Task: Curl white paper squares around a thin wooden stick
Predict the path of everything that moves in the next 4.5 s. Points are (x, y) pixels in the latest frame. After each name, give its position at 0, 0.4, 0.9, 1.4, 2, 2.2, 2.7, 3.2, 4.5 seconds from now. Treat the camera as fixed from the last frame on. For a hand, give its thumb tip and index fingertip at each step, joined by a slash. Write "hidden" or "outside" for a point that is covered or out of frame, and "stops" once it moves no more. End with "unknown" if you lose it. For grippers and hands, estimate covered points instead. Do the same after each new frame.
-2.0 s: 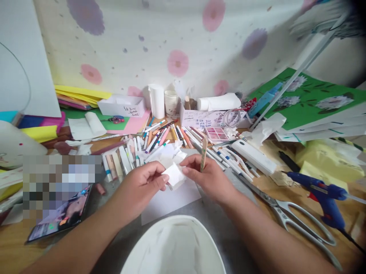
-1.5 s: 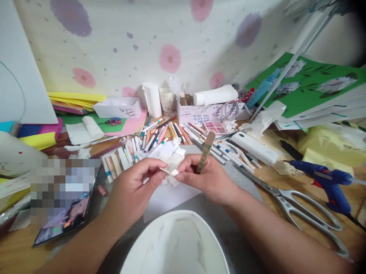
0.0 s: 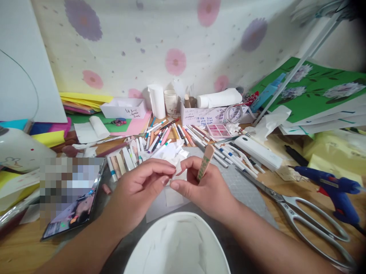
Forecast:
thin flat wooden stick with green print: (205, 163) (201, 167) (212, 149) (207, 160) (211, 157) (228, 148) (231, 168) (233, 175) (236, 187)
white paper square: (172, 180) (172, 178) (178, 174) (165, 181) (165, 180) (162, 182) (164, 182) (165, 180) (160, 190)
left hand: (169, 177)/(173, 177) (170, 181)/(169, 179) (167, 180)/(165, 180) (173, 182)/(171, 186) (167, 179)/(163, 183) (165, 178)/(169, 178) (170, 179)/(170, 179) (169, 184)/(169, 187) (167, 180)/(165, 191)
right hand: (169, 183)/(181, 180) (169, 185)/(175, 184) (184, 171)/(190, 176) (171, 181)/(179, 181) (177, 176)/(182, 176) (202, 156)/(186, 157) (206, 169)/(189, 171) (186, 185)/(180, 183) (187, 192)/(174, 187)

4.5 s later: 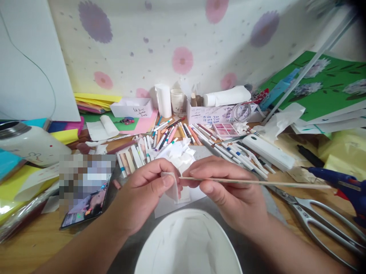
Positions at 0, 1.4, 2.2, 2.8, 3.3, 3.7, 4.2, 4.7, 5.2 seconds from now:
thin flat wooden stick with green print: (252, 183) (257, 181) (260, 178) (264, 192) (264, 192) (265, 179) (266, 196) (277, 143) (261, 173)
white paper square: (171, 185) (173, 182) (174, 182) (180, 189) (179, 188) (165, 185) (177, 181) (173, 169) (171, 183)
left hand: (177, 176)/(175, 187) (175, 181)/(178, 184) (179, 181)/(184, 187) (184, 187)/(186, 189) (177, 185)/(178, 187) (177, 186)/(168, 185) (174, 180)/(174, 196) (168, 176)/(162, 189) (176, 186)/(169, 200)
right hand: (199, 187)/(187, 182) (198, 190)/(190, 190) (205, 185)/(198, 184) (194, 199)/(186, 197) (191, 198)/(185, 198) (199, 184)/(196, 187) (194, 190)/(187, 197) (246, 144)/(243, 153) (220, 206)/(214, 207)

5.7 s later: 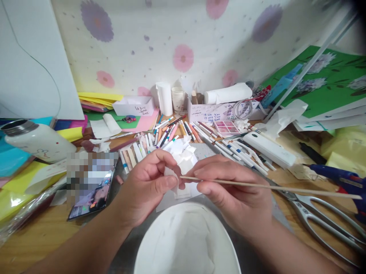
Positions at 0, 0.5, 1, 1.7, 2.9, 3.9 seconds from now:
thin flat wooden stick with green print: (266, 187) (259, 207) (258, 211) (258, 215) (258, 211) (260, 210)
white paper square: (173, 177) (173, 180) (173, 184) (172, 187) (173, 186) (174, 185)
left hand: (182, 181)/(175, 170) (179, 176)/(176, 180) (179, 178)/(176, 181) (180, 181)/(176, 182) (180, 176)/(178, 181) (183, 178)/(184, 180)
right hand: (193, 188)/(192, 189) (193, 193)/(188, 195) (190, 199)/(185, 197) (192, 202)/(183, 200) (191, 198)/(185, 199) (194, 194)/(188, 196)

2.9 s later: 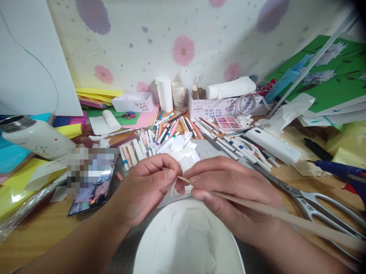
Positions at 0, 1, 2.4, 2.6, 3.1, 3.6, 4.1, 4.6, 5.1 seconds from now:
thin flat wooden stick with green print: (266, 210) (268, 209) (274, 206) (276, 202) (275, 190) (267, 174) (269, 172) (276, 190) (276, 190)
white paper square: (173, 183) (174, 182) (175, 182) (176, 180) (173, 169) (175, 175) (167, 166) (168, 167) (167, 170)
left hand: (180, 173)/(178, 178) (183, 175)/(184, 177) (187, 179)/(184, 174) (186, 179)/(183, 173) (180, 165)/(174, 169) (181, 167)/(175, 168) (181, 172)/(176, 177) (178, 173)/(175, 182) (183, 180)/(179, 179)
right hand: (192, 196)/(185, 197) (195, 192)/(188, 194) (196, 189)/(190, 193) (197, 186)/(192, 189) (198, 181)/(195, 184) (195, 175)/(195, 180) (196, 178)/(198, 184) (195, 187)/(192, 192) (194, 187)/(191, 192)

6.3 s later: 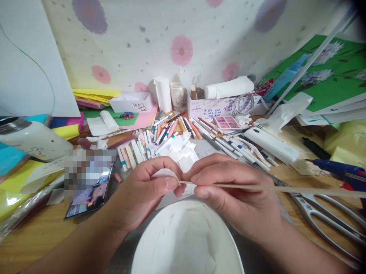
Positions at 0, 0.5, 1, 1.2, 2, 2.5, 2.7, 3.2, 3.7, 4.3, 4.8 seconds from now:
thin flat wooden stick with green print: (270, 189) (271, 188) (273, 188) (273, 187) (252, 172) (251, 166) (267, 167) (268, 172) (274, 176) (277, 195) (264, 200)
white paper square: (166, 174) (166, 174) (166, 174) (166, 171) (174, 167) (168, 173) (173, 173) (170, 175) stops
left hand: (181, 185)/(177, 184) (183, 184)/(177, 185) (182, 184)/(177, 185) (183, 181)/(177, 182) (178, 165)/(175, 166) (181, 179)/(179, 180) (181, 177)/(181, 175) (178, 176)/(184, 182) (182, 178)/(182, 182) (177, 171)/(172, 179) (174, 170)/(175, 178)
right hand: (192, 190)/(188, 195) (192, 192)/(189, 196) (192, 191)/(188, 195) (193, 187)/(190, 192) (188, 178)/(188, 184) (191, 184)/(193, 190) (198, 180)/(199, 185) (198, 182)/(198, 184) (201, 187)/(200, 189) (194, 188)/(191, 190) (191, 191)/(185, 193)

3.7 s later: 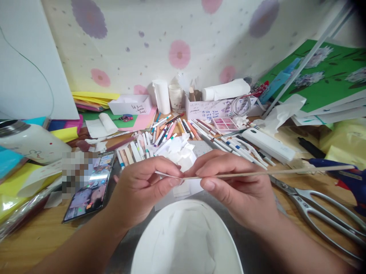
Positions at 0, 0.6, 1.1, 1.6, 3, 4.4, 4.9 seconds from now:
thin flat wooden stick with green print: (265, 173) (268, 190) (255, 195) (256, 195) (287, 215) (303, 214) (276, 177)
white paper square: (169, 175) (168, 174) (167, 175) (168, 176) (160, 166) (166, 171) (169, 177)
left hand: (179, 178)/(179, 182) (174, 171)/(170, 178) (172, 169)/(173, 177) (173, 171)/(173, 179) (165, 172)/(158, 173) (168, 172)/(160, 191) (177, 181)/(167, 185)
right hand: (197, 185)/(196, 187) (191, 187)/(188, 188) (188, 189)/(181, 190) (188, 187)/(180, 190) (196, 185)/(189, 187) outside (197, 181)/(195, 186)

